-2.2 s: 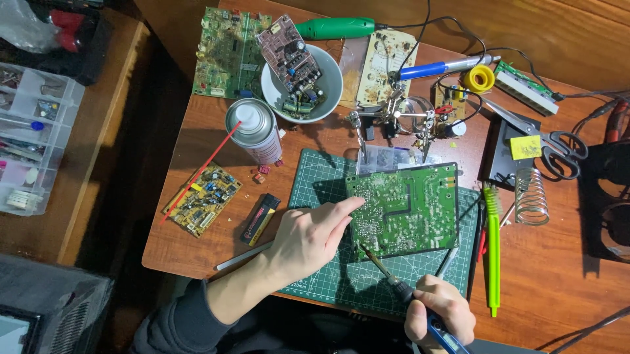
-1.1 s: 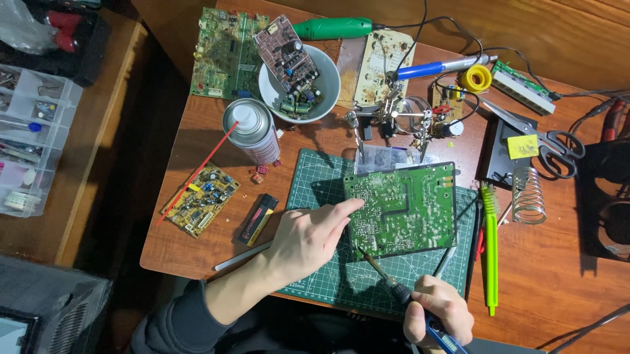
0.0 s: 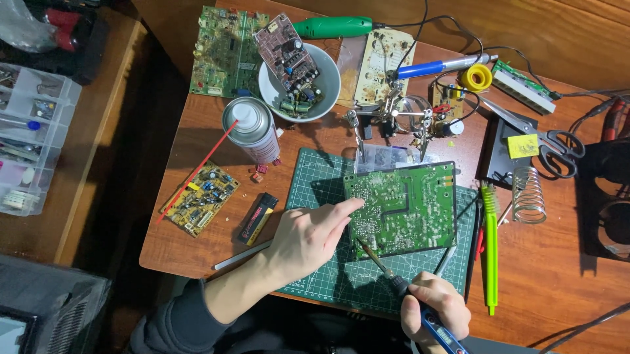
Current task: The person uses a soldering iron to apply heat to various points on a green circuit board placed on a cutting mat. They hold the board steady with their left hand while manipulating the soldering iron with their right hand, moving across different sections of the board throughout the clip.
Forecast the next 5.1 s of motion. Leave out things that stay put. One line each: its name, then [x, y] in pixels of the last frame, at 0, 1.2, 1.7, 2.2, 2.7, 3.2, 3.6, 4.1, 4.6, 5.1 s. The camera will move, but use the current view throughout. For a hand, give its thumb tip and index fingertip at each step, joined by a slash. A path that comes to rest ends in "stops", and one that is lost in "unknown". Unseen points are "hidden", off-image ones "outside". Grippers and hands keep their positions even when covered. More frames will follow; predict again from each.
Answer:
blue soldering iron with display: [402, 287] [434, 312] [428, 309] [422, 302] [423, 313] [407, 297] stops
right hand: [408, 295]/[411, 293] [454, 318]/[448, 318] [443, 314]/[441, 320] [434, 307]/[435, 313] [438, 320]/[435, 319] [419, 302]/[419, 302] stops

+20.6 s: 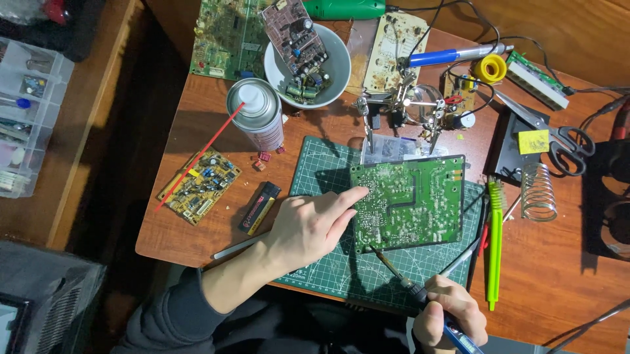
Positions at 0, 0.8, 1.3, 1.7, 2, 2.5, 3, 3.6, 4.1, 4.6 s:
blue soldering iron with display: [418, 294] [436, 308] [434, 311] [419, 295] [415, 293] stops
right hand: [438, 300]/[433, 301] [453, 311]/[449, 319] [454, 315]/[448, 316] [440, 304]/[435, 304] [435, 303]/[431, 301] [434, 300]/[430, 299] [435, 300]/[430, 298] [432, 301]/[429, 298] [436, 303]/[433, 301] [432, 300]/[428, 297]

